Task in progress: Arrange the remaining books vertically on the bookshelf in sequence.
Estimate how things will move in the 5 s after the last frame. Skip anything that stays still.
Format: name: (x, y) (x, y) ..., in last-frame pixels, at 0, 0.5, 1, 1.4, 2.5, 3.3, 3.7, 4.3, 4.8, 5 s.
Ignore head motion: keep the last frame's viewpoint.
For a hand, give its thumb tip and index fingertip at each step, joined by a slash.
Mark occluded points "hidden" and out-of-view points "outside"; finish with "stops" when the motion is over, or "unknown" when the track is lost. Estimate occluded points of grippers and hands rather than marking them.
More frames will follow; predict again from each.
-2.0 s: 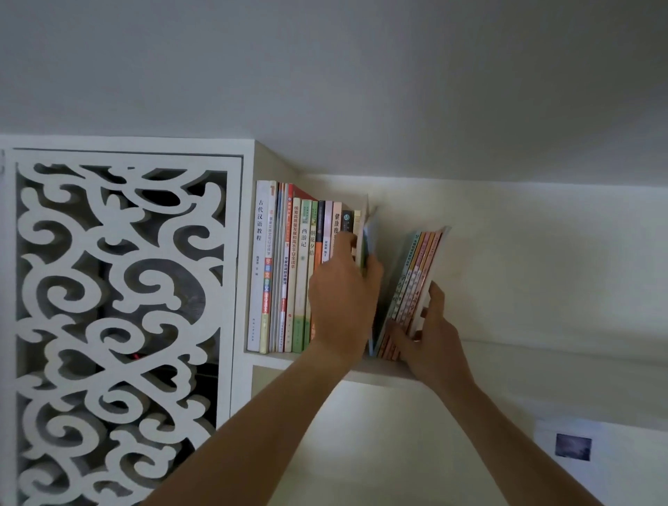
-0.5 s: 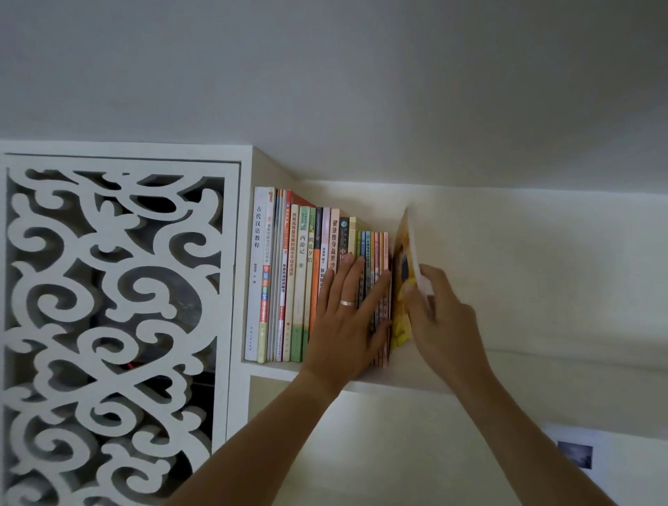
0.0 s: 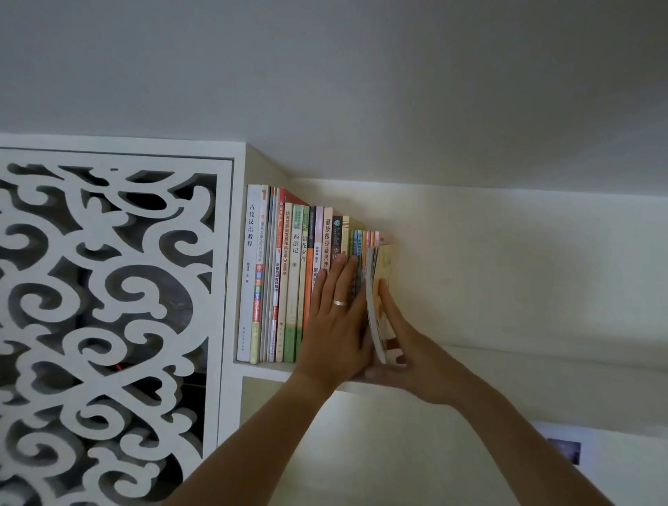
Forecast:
yellow illustrated paperback: (380, 303) (430, 291) (451, 263) (436, 289) (384, 296) (390, 296) (389, 296) (398, 297) (399, 292) (410, 290)
thin salmon-spined paperback: (377, 250) (377, 250) (377, 250) (377, 250) (377, 250) (377, 250) (377, 250) (388, 309) stops
left hand: (379, 316)/(368, 269) (378, 315)/(370, 267) (375, 319)/(376, 275) (375, 319)/(377, 274) (370, 263)/(376, 224) (363, 257)/(379, 225) (361, 268)/(374, 226) (372, 267)/(393, 249) (365, 302)/(387, 292) (368, 299)/(393, 292)
right hand: (361, 368)/(378, 283) (482, 256)/(450, 284) (445, 251)/(435, 239) (455, 246)/(447, 272) (377, 334)/(384, 304) (389, 332)/(393, 303) (387, 331)/(391, 304) (393, 329)/(396, 305) (398, 327)/(400, 314) (401, 325)/(405, 314)

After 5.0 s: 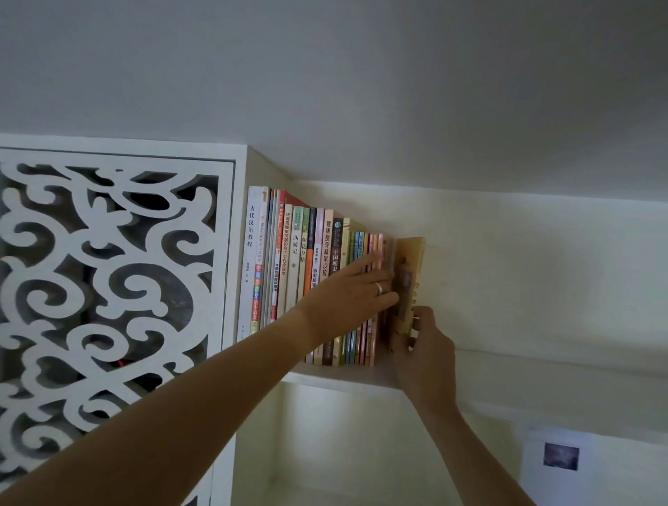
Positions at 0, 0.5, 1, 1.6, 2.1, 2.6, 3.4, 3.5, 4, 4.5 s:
yellow illustrated paperback: (408, 292) (424, 294) (491, 277) (396, 283) (385, 294) (391, 294) (409, 297) (413, 298) (467, 300) (460, 322)
thin salmon-spined paperback: (376, 308) (390, 320) (441, 249) (391, 279) (377, 294) (386, 295) (404, 297) (408, 299) (461, 300) (440, 298)
thin pink paperbacks: (368, 329) (368, 329) (368, 329) (368, 329) (370, 296) (378, 297) (395, 302) (399, 303) (435, 303) (437, 360)
thin orange paperback: (359, 280) (359, 280) (359, 280) (359, 280) (359, 280) (359, 280) (369, 270) (371, 273) (415, 302) (487, 240)
left hand: (366, 300)/(391, 293) (380, 308)/(397, 305) (436, 260)/(426, 255) (397, 293)/(375, 264) (352, 322)/(347, 302) (353, 328)/(351, 301) (371, 330)/(381, 305) (363, 332)/(374, 310) (409, 311)/(420, 299) (472, 265)/(474, 251)
right hand: (398, 327)/(403, 315) (433, 313)/(438, 301) (523, 316)/(516, 294) (387, 337)/(392, 308) (363, 329)/(384, 302) (373, 329)/(387, 300) (387, 332)/(405, 313) (388, 331)/(406, 316) (427, 334)/(444, 326) (418, 330)/(451, 331)

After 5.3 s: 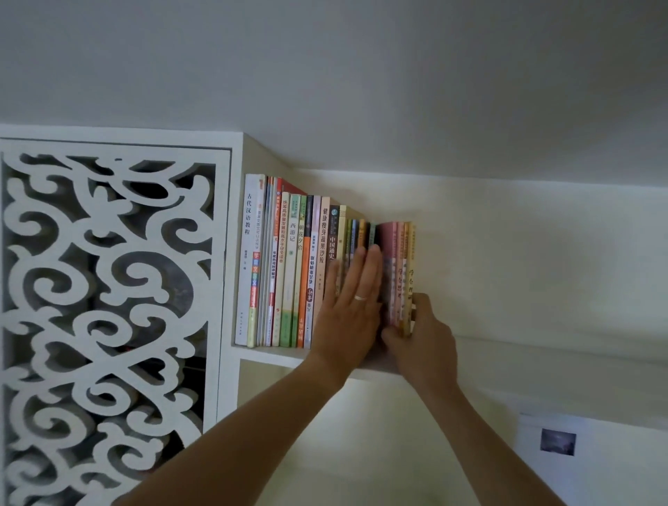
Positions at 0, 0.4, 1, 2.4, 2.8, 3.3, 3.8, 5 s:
yellow illustrated paperback: (410, 282) (413, 281) (383, 283) (380, 276) (386, 274) (387, 273) (385, 276) (385, 279)
thin salmon-spined paperback: (405, 282) (407, 282) (378, 283) (375, 276) (381, 274) (382, 273) (380, 276) (381, 279)
thin pink paperbacks: (394, 282) (392, 282) (370, 284) (367, 279) (373, 277) stops
thin orange paperback: (361, 238) (355, 241) (355, 241) (354, 276) (361, 277) stops
thin blue and green paperbacks: (368, 238) (368, 238) (368, 238) (333, 275) (337, 278) (342, 271) (330, 275) (345, 291)
left hand: (381, 298)/(369, 255) (371, 303)/(357, 258) (350, 304)/(337, 265) (346, 318)/(337, 273) (357, 319)/(339, 271) (353, 323)/(336, 270) (354, 324)/(337, 274) (341, 320)/(334, 278)
right hand: (383, 321)/(404, 303) (386, 322)/(404, 301) (354, 321)/(383, 291) (337, 328)/(376, 290) (345, 331)/(383, 298) (350, 336)/(383, 298) (340, 334)/(375, 290) (342, 337)/(385, 274)

